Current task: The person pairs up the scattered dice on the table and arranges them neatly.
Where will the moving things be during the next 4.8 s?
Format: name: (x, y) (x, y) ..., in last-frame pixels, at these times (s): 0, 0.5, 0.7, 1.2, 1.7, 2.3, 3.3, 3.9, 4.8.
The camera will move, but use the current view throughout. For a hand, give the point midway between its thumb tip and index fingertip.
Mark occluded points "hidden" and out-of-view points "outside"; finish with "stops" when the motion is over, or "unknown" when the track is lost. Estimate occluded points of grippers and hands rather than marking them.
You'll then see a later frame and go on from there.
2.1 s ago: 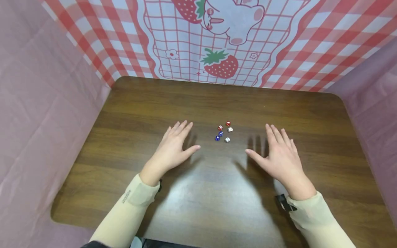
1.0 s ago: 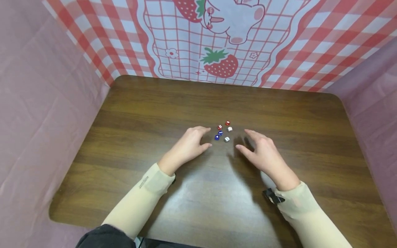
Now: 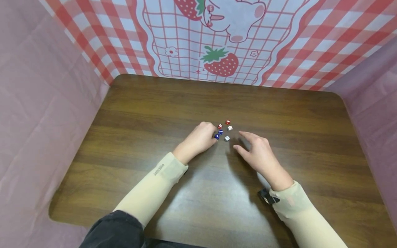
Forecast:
blue die: (217, 136) (218, 136) (218, 136) (219, 135) (216, 141) (212, 149) (212, 153) stops
left hand: (218, 138) (219, 137) (219, 136) (220, 135) (216, 139) (213, 147) (212, 152) stops
right hand: (240, 138) (240, 139) (240, 139) (241, 140) (240, 140) (237, 139) (227, 133) (224, 132) (221, 140)

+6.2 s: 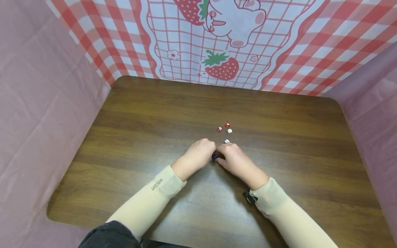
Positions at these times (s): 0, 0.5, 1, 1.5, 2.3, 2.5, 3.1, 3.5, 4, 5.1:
red die: (220, 129) (220, 129) (220, 129) (220, 129) (220, 129) (219, 129) (220, 129) (219, 130) (216, 132) (211, 143)
left hand: (213, 154) (212, 155) (212, 155) (214, 156) (221, 131) (221, 130) (223, 130) (223, 131) (219, 134) (213, 143)

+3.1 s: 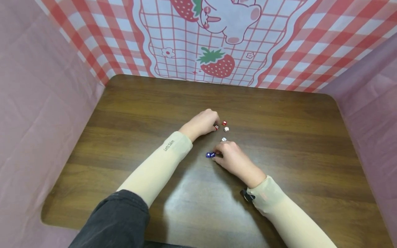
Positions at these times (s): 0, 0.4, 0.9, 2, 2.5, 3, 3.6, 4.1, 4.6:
red die: (216, 127) (215, 128) (213, 131) (208, 142) (207, 145) stops
left hand: (220, 129) (219, 129) (216, 133) (210, 142) (209, 145) stops
right hand: (217, 156) (217, 156) (216, 156) (216, 156) (216, 156) (216, 156) (217, 156) (225, 141) (230, 123)

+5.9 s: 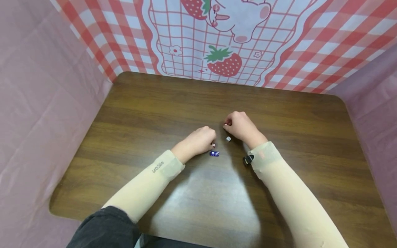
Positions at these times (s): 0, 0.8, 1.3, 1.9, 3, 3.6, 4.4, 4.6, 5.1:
red die: (226, 125) (221, 132) (220, 139) (221, 144) (218, 146) stops
left hand: (215, 146) (215, 147) (215, 146) (215, 146) (216, 147) (216, 147) (215, 146) (215, 142) (220, 134)
right hand: (229, 126) (224, 133) (224, 140) (224, 146) (221, 147) (221, 147) (221, 146) (222, 143) (230, 139)

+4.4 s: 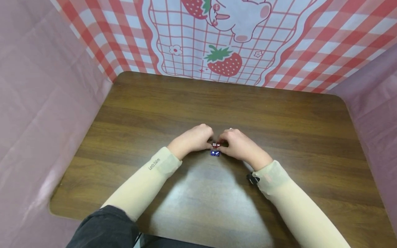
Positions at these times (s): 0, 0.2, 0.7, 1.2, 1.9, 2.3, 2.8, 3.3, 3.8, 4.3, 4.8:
white die: (231, 129) (231, 129) (231, 129) (231, 129) (231, 129) (231, 129) (231, 129) (231, 130) (224, 130) (216, 133) (214, 137)
left hand: (216, 145) (215, 142) (220, 133) (225, 135) (228, 129) (232, 129) (235, 129) (233, 130) (226, 131) (219, 134) (216, 138)
right hand: (221, 146) (222, 143) (230, 139) (236, 137) (222, 146) stops

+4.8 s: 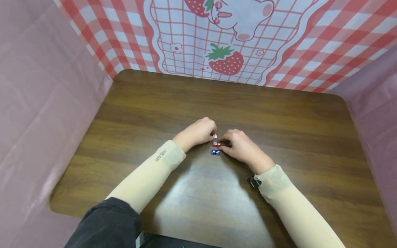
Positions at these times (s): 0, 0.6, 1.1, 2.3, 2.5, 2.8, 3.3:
white die: (231, 143) (231, 143) (231, 143) (230, 142) (228, 140) (224, 138) (220, 137)
right hand: (223, 145) (227, 142) (233, 143) (234, 143) (232, 141) (228, 139) (224, 138)

